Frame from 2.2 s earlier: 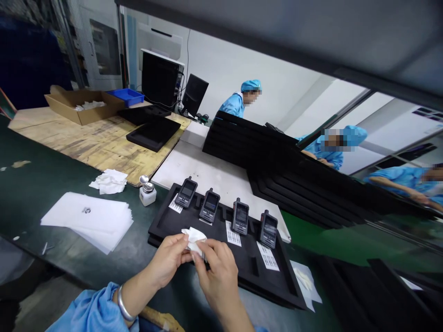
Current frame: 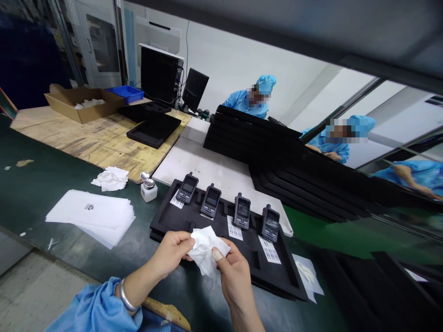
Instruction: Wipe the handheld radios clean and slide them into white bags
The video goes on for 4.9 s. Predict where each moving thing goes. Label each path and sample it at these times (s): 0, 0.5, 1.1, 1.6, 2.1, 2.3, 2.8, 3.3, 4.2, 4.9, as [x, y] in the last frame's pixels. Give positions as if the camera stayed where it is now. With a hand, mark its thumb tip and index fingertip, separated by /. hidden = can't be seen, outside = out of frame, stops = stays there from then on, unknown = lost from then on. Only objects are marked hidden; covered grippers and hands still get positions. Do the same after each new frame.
white wiping cloth: [207, 249] [204, 252] [204, 252] [203, 252] [203, 251] [202, 249] [200, 250] [196, 254] [199, 257] [213, 262]
left hand: [200, 240]/[199, 249] [200, 247]/[204, 251] [202, 257]/[204, 241] [195, 240]/[184, 242] [196, 244]/[188, 245] [198, 250]/[193, 251] [197, 253]/[198, 260] [198, 252]/[193, 268] [199, 255]/[198, 263] [205, 252]/[205, 233]
right hand: [214, 248]/[214, 241] [208, 247]/[206, 243] [213, 246]/[209, 240] [221, 246]/[214, 241] [215, 248]/[211, 238] [205, 249]/[207, 239] [203, 250]/[204, 243] [201, 258]/[198, 244] [204, 254]/[198, 245] [220, 247]/[213, 246]

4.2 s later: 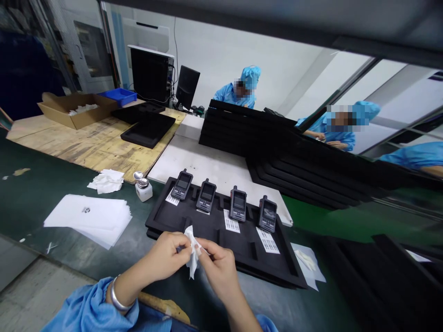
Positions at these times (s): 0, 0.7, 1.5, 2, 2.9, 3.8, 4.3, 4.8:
white wiping cloth: [192, 251] [205, 255] [186, 242] [174, 224] [190, 181] [183, 171] [191, 179] [204, 199]
left hand: [192, 249]/[190, 257] [196, 245]/[198, 228] [191, 241]/[195, 243] [172, 220]/[170, 210] [186, 224]/[187, 206] [186, 220]/[187, 205] [187, 218]/[187, 203] [206, 229]/[211, 210]
right hand: [196, 248]/[191, 240] [211, 240]/[205, 240] [188, 233]/[191, 215] [174, 234]/[168, 223] [190, 181]/[184, 181] [186, 180]/[181, 182] [199, 182]/[194, 184] [209, 192]/[201, 192]

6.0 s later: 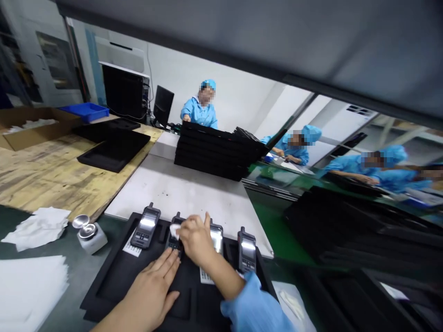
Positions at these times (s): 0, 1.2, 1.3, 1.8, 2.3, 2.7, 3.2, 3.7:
white wiping cloth: [174, 231] [213, 255] [212, 235] [219, 231] [212, 246] [249, 244] [248, 262] [248, 237]
left hand: [173, 289]/[183, 261] [226, 309]/[224, 270] [225, 306]/[224, 269] [223, 305]/[223, 269] [214, 303]/[223, 269] [217, 300]/[226, 270] [263, 311]/[256, 275] [260, 306]/[257, 275]
right hand: [179, 234]/[172, 235] [220, 244]/[208, 243] [223, 240]/[212, 239] [230, 241]/[218, 239] [221, 241]/[209, 239] [265, 254]/[249, 249] [258, 257]/[242, 254] [263, 249]/[248, 246]

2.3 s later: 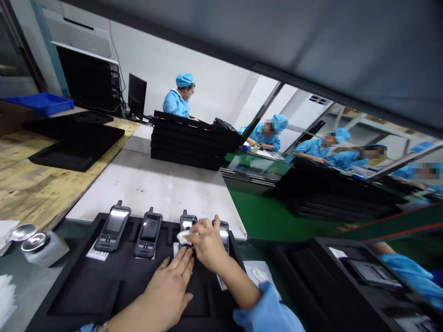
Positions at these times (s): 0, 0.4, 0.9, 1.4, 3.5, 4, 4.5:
white wiping cloth: [184, 238] [219, 229] [219, 247] [219, 223] hidden hidden [268, 297]
black handheld radio: [113, 228] [113, 228] [113, 228] [113, 228] hidden hidden outside
left hand: [185, 293]/[196, 258] [189, 290]/[198, 259] [231, 291]/[226, 257] [228, 287]/[227, 258] outside outside outside
right hand: [192, 231]/[181, 232] [233, 237]/[219, 235] [228, 241]/[214, 241] [232, 232]/[220, 232] unknown

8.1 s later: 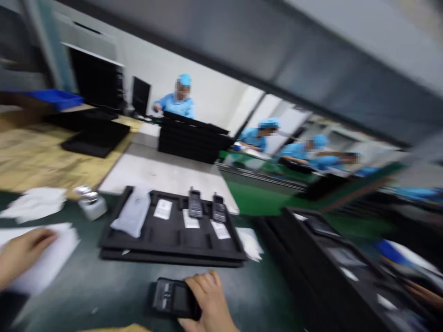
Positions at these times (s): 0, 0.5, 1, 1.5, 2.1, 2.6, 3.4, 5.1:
black handheld radio: [176, 299] [179, 298] [183, 298] [174, 304] [169, 305] [153, 294] hidden hidden
black handheld radio: [195, 204] [195, 204] [195, 204] [195, 204] [195, 204] [195, 204] [195, 204] [176, 298]
translucent white bag: [38, 254] outside [88, 281] [106, 290] [112, 302] [127, 296] [142, 261] [169, 216]

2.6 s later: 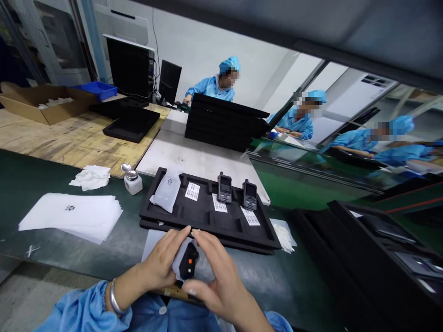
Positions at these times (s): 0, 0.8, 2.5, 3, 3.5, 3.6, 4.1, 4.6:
black handheld radio: [224, 188] [224, 188] [205, 270] [205, 271] [205, 273] [208, 272] [205, 273] [203, 267]
translucent white bag: [170, 255] [183, 230] [200, 198] stops
translucent white bag: [72, 214] [72, 214] [72, 214] [78, 218] [130, 241] [137, 247] [151, 252] [161, 251]
left hand: [183, 262]/[189, 230] [186, 243]/[176, 207] [114, 221]/[114, 226] [105, 217]/[109, 215] [148, 249]/[147, 255] [163, 254]/[163, 260] [178, 262]/[180, 268] [190, 273]/[192, 258]
right hand: [187, 286]/[195, 233] [199, 209]/[198, 219] [209, 282]/[214, 260] unknown

